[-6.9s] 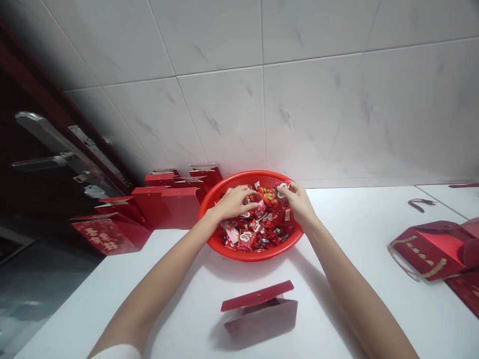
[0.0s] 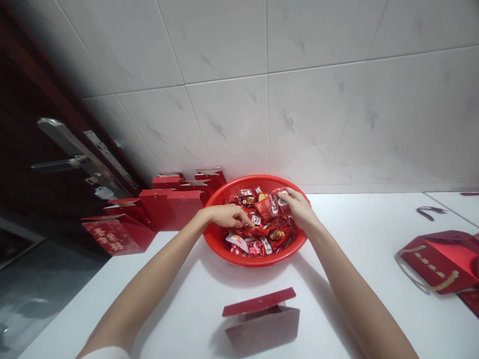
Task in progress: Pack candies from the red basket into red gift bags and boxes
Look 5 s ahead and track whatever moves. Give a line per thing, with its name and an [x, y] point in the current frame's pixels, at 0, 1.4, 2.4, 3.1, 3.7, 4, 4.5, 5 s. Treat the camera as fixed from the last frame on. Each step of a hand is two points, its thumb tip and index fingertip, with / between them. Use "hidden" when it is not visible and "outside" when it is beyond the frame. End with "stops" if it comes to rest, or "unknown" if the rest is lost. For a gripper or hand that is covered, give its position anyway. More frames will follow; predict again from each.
handful of red wrapped candies: [277, 203] [279, 202] [279, 203] [270, 200] [267, 205] stops
left hand: [240, 229]/[250, 232] [251, 190]/[255, 183] [228, 214]/[237, 209] [251, 194]/[248, 189] [247, 210]/[250, 198] [236, 203]/[234, 207] [237, 233]/[238, 238] [230, 224]/[237, 228]
right hand: [275, 192]/[276, 195] [275, 192]/[277, 194] [276, 192]/[276, 193] [271, 189]/[268, 190] [264, 194]/[263, 197] [263, 196]/[262, 200] [264, 197]/[264, 202] [264, 198]/[265, 202]

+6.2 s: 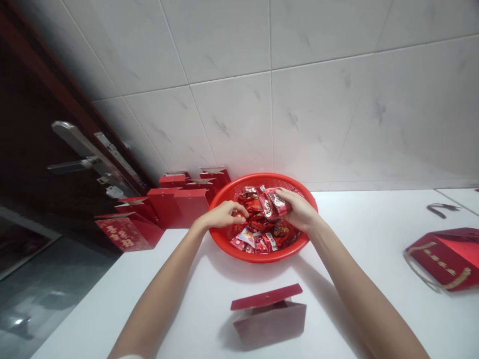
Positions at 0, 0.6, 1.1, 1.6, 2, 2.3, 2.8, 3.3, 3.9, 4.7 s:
red gift bag with gold characters: [269, 318] [269, 318] [272, 321] [276, 329] [276, 330] [276, 329] [275, 328] [276, 322] [275, 318] [279, 323]
handful of red wrapped candies: [275, 202] [270, 212] [328, 247] [271, 309] [265, 301] [266, 301] [264, 307] [279, 317] hidden hidden
left hand: [246, 221]/[248, 219] [258, 223]/[253, 201] [255, 296]/[269, 298] [268, 333]/[270, 299] [262, 327]/[263, 302] [262, 328]/[269, 296] [262, 327]/[267, 301] [271, 332]/[275, 277] [262, 299]/[271, 283] [262, 294]/[270, 287]
right hand: [271, 190]/[268, 191] [264, 201]/[255, 205] [318, 232]/[294, 233] [268, 314]/[263, 332] [262, 304]/[252, 311] [265, 310]/[256, 317] [263, 309]/[250, 308] [267, 299]/[266, 295] [310, 324]/[287, 271] [309, 319]/[292, 286]

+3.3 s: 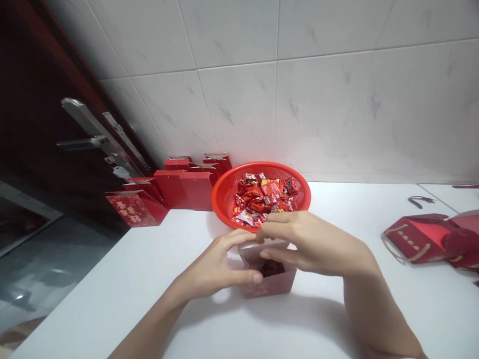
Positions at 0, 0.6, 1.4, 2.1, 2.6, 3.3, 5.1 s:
left hand: [264, 277]/[269, 242] [258, 257]/[265, 247] [257, 255]/[264, 251] [257, 262]/[257, 251] [256, 257]/[258, 258] [267, 273]/[264, 253] [103, 198]/[102, 190]
right hand: [262, 251]/[262, 251] [295, 273]/[279, 238] [294, 270]/[283, 249] [294, 267]/[288, 262] [295, 269]/[285, 262] [297, 272]/[287, 263] unknown

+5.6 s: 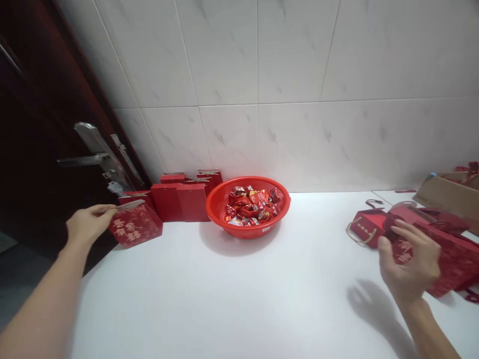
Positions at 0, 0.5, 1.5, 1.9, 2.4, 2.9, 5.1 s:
red gift bag with gold characters: [153, 226] [191, 230] [272, 284] [269, 289] [270, 287] [271, 287] [276, 279]
right hand: [379, 234]/[387, 228] [313, 265]/[307, 253] [289, 306]/[283, 267] [287, 314]/[280, 268] [291, 312]/[280, 268] [290, 313]/[281, 268] [290, 299]/[280, 265]

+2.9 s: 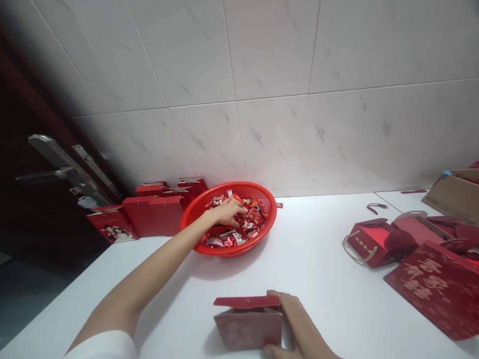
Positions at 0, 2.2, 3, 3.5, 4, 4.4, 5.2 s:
left hand: [239, 229]/[245, 221] [248, 225]/[245, 222] [224, 223]/[227, 216] [232, 217]/[229, 222] [240, 227]/[245, 228] [245, 248]/[254, 230] [242, 239]/[253, 231]

